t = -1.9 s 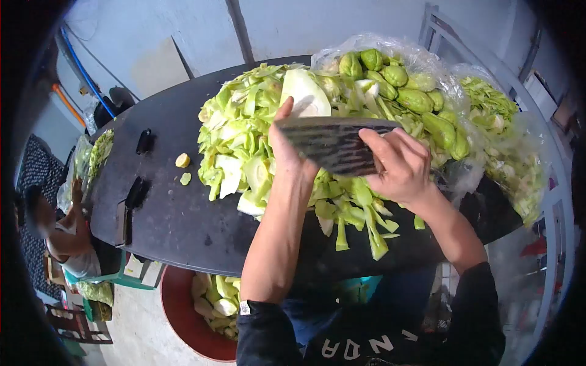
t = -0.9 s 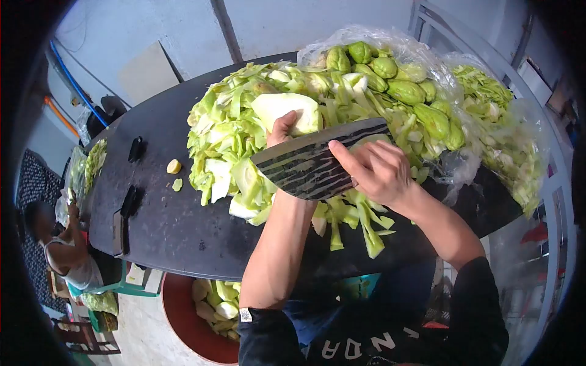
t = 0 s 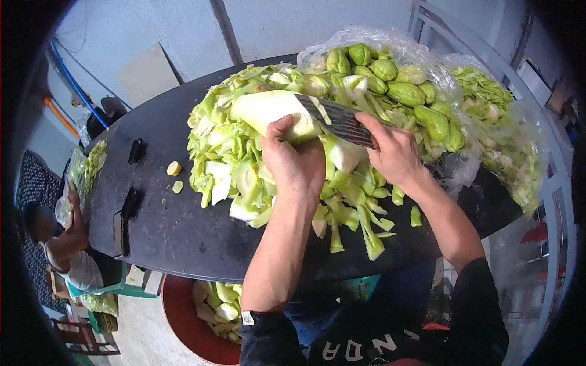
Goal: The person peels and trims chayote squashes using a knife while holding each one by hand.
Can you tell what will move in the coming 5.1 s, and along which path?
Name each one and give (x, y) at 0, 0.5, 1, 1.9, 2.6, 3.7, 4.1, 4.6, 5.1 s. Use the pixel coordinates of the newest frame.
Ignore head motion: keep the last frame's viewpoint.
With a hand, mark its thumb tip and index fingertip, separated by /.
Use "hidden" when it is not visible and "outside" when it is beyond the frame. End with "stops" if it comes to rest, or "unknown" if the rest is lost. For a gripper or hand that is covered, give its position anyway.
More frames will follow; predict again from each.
broad knife with dark striped blade: (341, 122) (336, 135) (355, 114) (348, 153) (342, 153) (369, 121) (375, 110) (368, 117) (374, 116)
pale peeled chayote half: (277, 113) (280, 110) (286, 114) (293, 123) (300, 121) (297, 121) (306, 121) (308, 126) (329, 136)
left hand: (285, 115)/(281, 105) (285, 116)/(296, 103) (306, 103)/(281, 95) (290, 117)/(269, 109) (293, 117)/(271, 119) (303, 111)/(272, 102) (306, 107)/(281, 100) (304, 108)/(294, 96) (344, 114)/(320, 98)
right hand: (369, 137)/(360, 113) (368, 146)/(352, 124) (382, 132)/(374, 108) (377, 162)/(366, 136) (377, 158)/(359, 136) (396, 136)/(389, 114) (401, 135)/(396, 114) (398, 136)/(390, 114) (403, 134)/(397, 111)

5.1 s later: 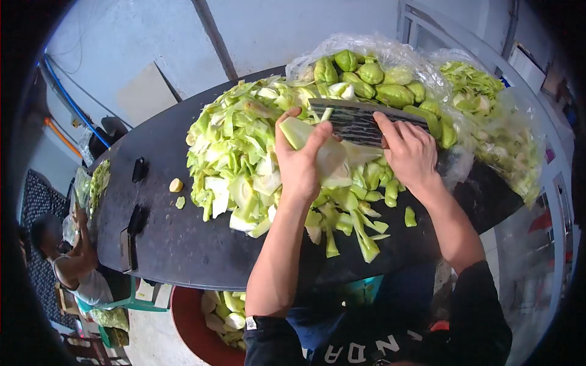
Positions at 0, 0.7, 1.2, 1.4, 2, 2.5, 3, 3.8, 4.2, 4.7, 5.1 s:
broad knife with dark striped blade: (357, 123) (355, 133) (348, 130) (347, 133) (342, 144) (350, 126) (322, 179) (329, 177) (338, 142) (352, 125) (355, 132)
pale peeled chayote half: (313, 146) (303, 151) (282, 148) (292, 153) (317, 163) (307, 154) (284, 141) (286, 140) (289, 143) (285, 144) (307, 152)
left hand: (324, 124)/(302, 111) (320, 128)/(291, 111) (253, 122)/(269, 122) (261, 122)/(280, 123) (285, 122)/(318, 117) (276, 127)/(297, 123) (252, 145)/(269, 126) (258, 134)/(270, 119) (259, 134)/(270, 117) (255, 131)/(264, 120) (320, 127)/(289, 115)
right hand: (388, 137)/(380, 115) (382, 142)/(372, 123) (382, 146)/(369, 125) (380, 144)/(369, 124) (380, 151)/(361, 135) (381, 143)/(373, 123) (361, 178)/(342, 162) (369, 173)/(352, 153) (372, 156)/(360, 133) (383, 142)/(373, 121) (389, 144)/(377, 118)

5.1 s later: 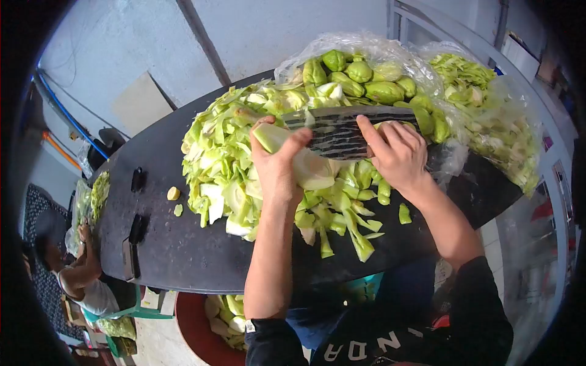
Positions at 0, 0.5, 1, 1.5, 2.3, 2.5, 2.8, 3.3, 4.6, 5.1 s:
broad knife with dark striped blade: (341, 132) (344, 136) (343, 138) (351, 123) (322, 176) (319, 178) (324, 165) (326, 169) (348, 130) (358, 109)
pale peeled chayote half: (293, 156) (275, 142) (273, 127) (253, 141) (284, 146) (282, 147) (279, 146) (279, 149) (325, 163) (372, 216)
left hand: (303, 130)/(275, 119) (302, 123)/(259, 106) (306, 132)/(265, 99) (268, 123)/(231, 107) (256, 130)/(261, 126) (252, 132)/(257, 127) (251, 131)/(256, 125) (251, 131)/(257, 124) (325, 156)/(327, 136) (371, 230)/(384, 190)
right hand: (377, 142)/(361, 117) (372, 145)/(360, 122) (370, 146)/(360, 126) (379, 135)/(372, 115) (361, 171)/(341, 151) (358, 172)/(337, 155) (359, 161)/(341, 145) (358, 164)/(341, 148) (378, 136)/(366, 117) (385, 125)/(379, 107)

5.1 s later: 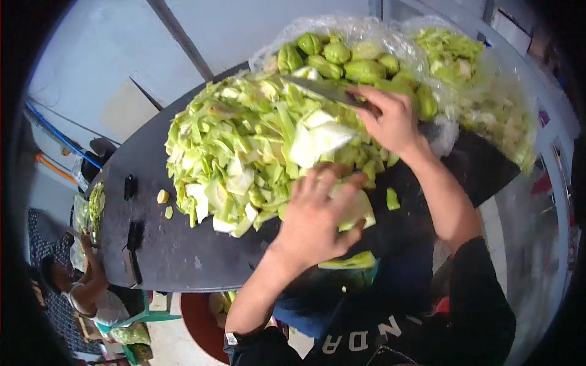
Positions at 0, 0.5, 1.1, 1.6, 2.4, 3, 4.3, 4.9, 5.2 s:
broad knife with dark striped blade: (330, 92) (328, 100) (315, 158) (345, 87) (377, 74) (394, 41) (365, 60) (361, 58) (359, 59)
pale peeled chayote half: (351, 207) (337, 181) (289, 128) (231, 184) hidden hidden hidden hidden (172, 314)
left hand: (352, 221)/(361, 179) (341, 196)/(353, 163) (255, 137)/(286, 103) (202, 184)/(212, 164) (222, 301)/(216, 298) (327, 148)/(322, 116) (269, 301)/(262, 295) (247, 301)/(241, 297) (163, 320)/(159, 309)
right hand: (361, 107)/(352, 89) (357, 117)/(347, 97) (347, 146)/(331, 128) (372, 95)/(368, 78) (380, 82)/(383, 77) (406, 66)/(407, 66) (378, 80)/(383, 76) (379, 80)/(383, 78) (376, 83)/(381, 81)

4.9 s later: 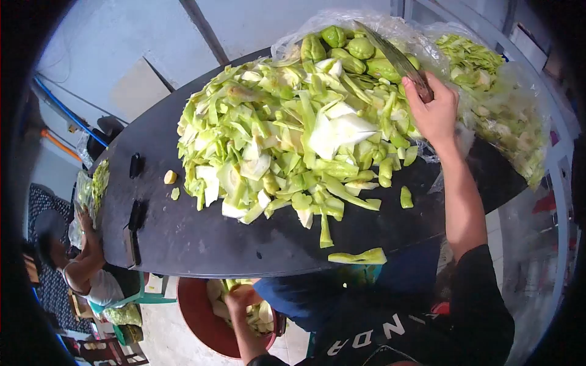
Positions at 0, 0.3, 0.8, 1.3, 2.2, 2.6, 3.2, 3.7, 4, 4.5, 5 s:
broad knife with dark striped blade: (392, 55) (390, 56) (348, 103) (353, 102) (343, 114) (347, 101) (346, 102) (343, 103) (346, 101) (298, 131) (297, 162)
pale peeled chayote half: hidden (170, 298) (266, 103) (296, 90) (286, 104) (314, 110) (310, 112) (313, 115) (318, 116) (263, 114) (252, 123)
left hand: (246, 290)/(240, 285) (160, 304)/(156, 293) (235, 111)/(251, 95) (264, 90)/(288, 69) (251, 100)/(276, 81) (279, 105)/(304, 88) (275, 97)/(308, 81) (279, 100)/(311, 85) (275, 99)/(312, 82) (224, 123)/(248, 88) (216, 139)/(232, 97)
right hand: (408, 79)/(411, 77) (404, 81)/(409, 80) (367, 131)/(379, 134) (371, 114)/(376, 117) (360, 120)/(376, 138) (360, 114)/(378, 140) (358, 118)/(371, 138) (359, 120)/(376, 141) (366, 118)/(381, 132) (348, 151)/(353, 147) (336, 176)/(328, 162)

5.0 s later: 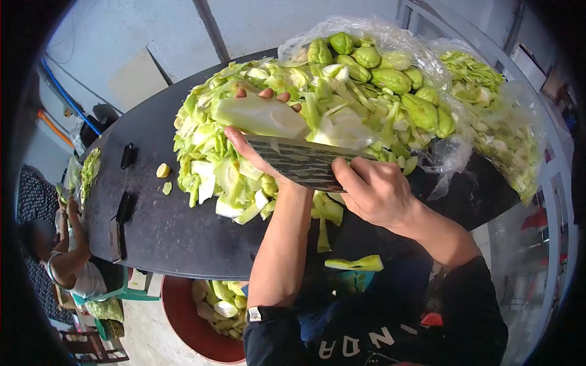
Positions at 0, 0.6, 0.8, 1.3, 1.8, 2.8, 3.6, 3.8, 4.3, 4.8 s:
broad knife with dark striped blade: (304, 162) (301, 157) (297, 156) (291, 144) (330, 102) (441, 62) (454, 90) (460, 91) (465, 84) (458, 87)
pale peeled chayote half: (261, 118) (268, 114) (267, 115) (288, 114) (290, 111) (123, 254) hidden hidden hidden hidden
long green peel strip: (354, 264) (354, 264) (354, 264) (354, 264) (354, 264) (354, 264) (354, 264) (366, 254) hidden hidden
left hand: (222, 131)/(242, 90) (229, 129)/(256, 90) (227, 130)/(254, 90) (270, 122)/(275, 87) (249, 107)/(284, 78) (107, 279)/(103, 235) (337, 277)/(341, 259) (353, 261)/(371, 248) (362, 183)/(379, 162) (268, 133)/(272, 104)
right hand: (342, 179)/(337, 164) (342, 178)/(336, 162) (343, 179)/(334, 160) (334, 168)/(330, 149) (350, 134)/(352, 120) (438, 86)/(443, 93) (458, 96)/(460, 106) (463, 98)/(465, 110) (460, 107)/(465, 115) (456, 108)/(460, 115)

